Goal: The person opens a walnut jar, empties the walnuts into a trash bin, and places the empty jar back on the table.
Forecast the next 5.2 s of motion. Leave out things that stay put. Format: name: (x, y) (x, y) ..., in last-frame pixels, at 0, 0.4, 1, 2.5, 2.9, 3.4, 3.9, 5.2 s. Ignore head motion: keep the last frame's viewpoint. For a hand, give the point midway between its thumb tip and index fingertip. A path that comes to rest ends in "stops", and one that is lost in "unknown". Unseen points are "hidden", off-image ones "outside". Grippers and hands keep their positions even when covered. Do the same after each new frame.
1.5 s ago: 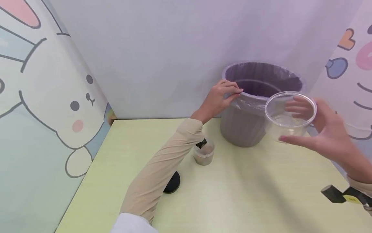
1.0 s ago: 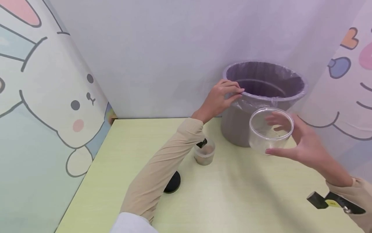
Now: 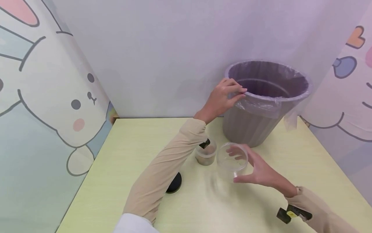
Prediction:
empty clear plastic jar: (231, 162) (224, 167) (213, 169) (206, 177) stops
left hand: (248, 93) (248, 93) (248, 93) (247, 95) (245, 96) (231, 101) (222, 107) (209, 124)
right hand: (234, 165) (225, 167) (215, 171) (211, 179) (221, 170) (227, 157) (221, 153) (209, 151)

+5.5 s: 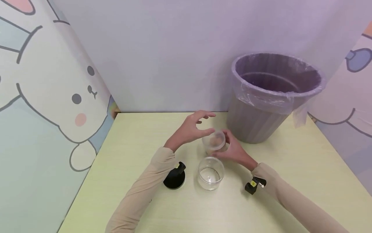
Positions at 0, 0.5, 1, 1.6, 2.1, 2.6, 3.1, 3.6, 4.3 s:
clear jar of walnuts: (215, 144) (221, 137) (224, 136) (224, 137) (224, 137) (225, 137) (225, 138) (226, 140) (229, 141)
left hand: (216, 123) (221, 129) (224, 134) (224, 136) (221, 130) (221, 138) (225, 138) (225, 134) (222, 144)
right hand: (216, 144) (222, 139) (224, 137) (223, 139) (222, 139) (224, 139) (224, 141) (224, 143) (227, 143)

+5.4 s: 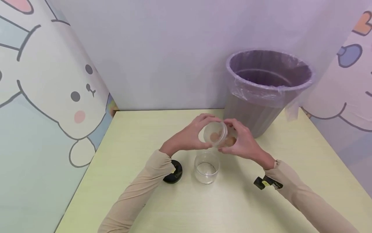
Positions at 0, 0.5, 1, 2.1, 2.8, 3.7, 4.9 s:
translucent round jar lid: (214, 133) (214, 133) (216, 134) (218, 134) (218, 135) (216, 135) (194, 133)
left hand: (218, 134) (216, 138) (222, 133) (219, 141) (224, 135) (223, 139) (200, 132)

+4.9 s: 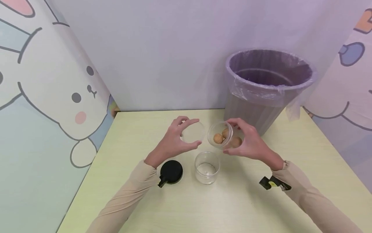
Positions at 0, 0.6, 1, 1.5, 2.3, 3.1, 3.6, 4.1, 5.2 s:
clear jar of walnuts: (226, 136) (228, 136) (230, 136) (233, 137) (238, 138) (245, 136) (253, 133) (272, 125) (303, 101)
translucent round jar lid: (193, 133) (186, 135) (182, 136) (180, 140) (178, 146) (177, 150) (179, 150) (179, 150) hidden
left hand: (200, 133) (192, 134) (187, 135) (185, 140) (183, 145) (183, 149) (192, 129) (202, 107) (225, 81)
right hand: (227, 138) (229, 138) (231, 139) (234, 140) (240, 141) (248, 140) (257, 136) (274, 129) (309, 104)

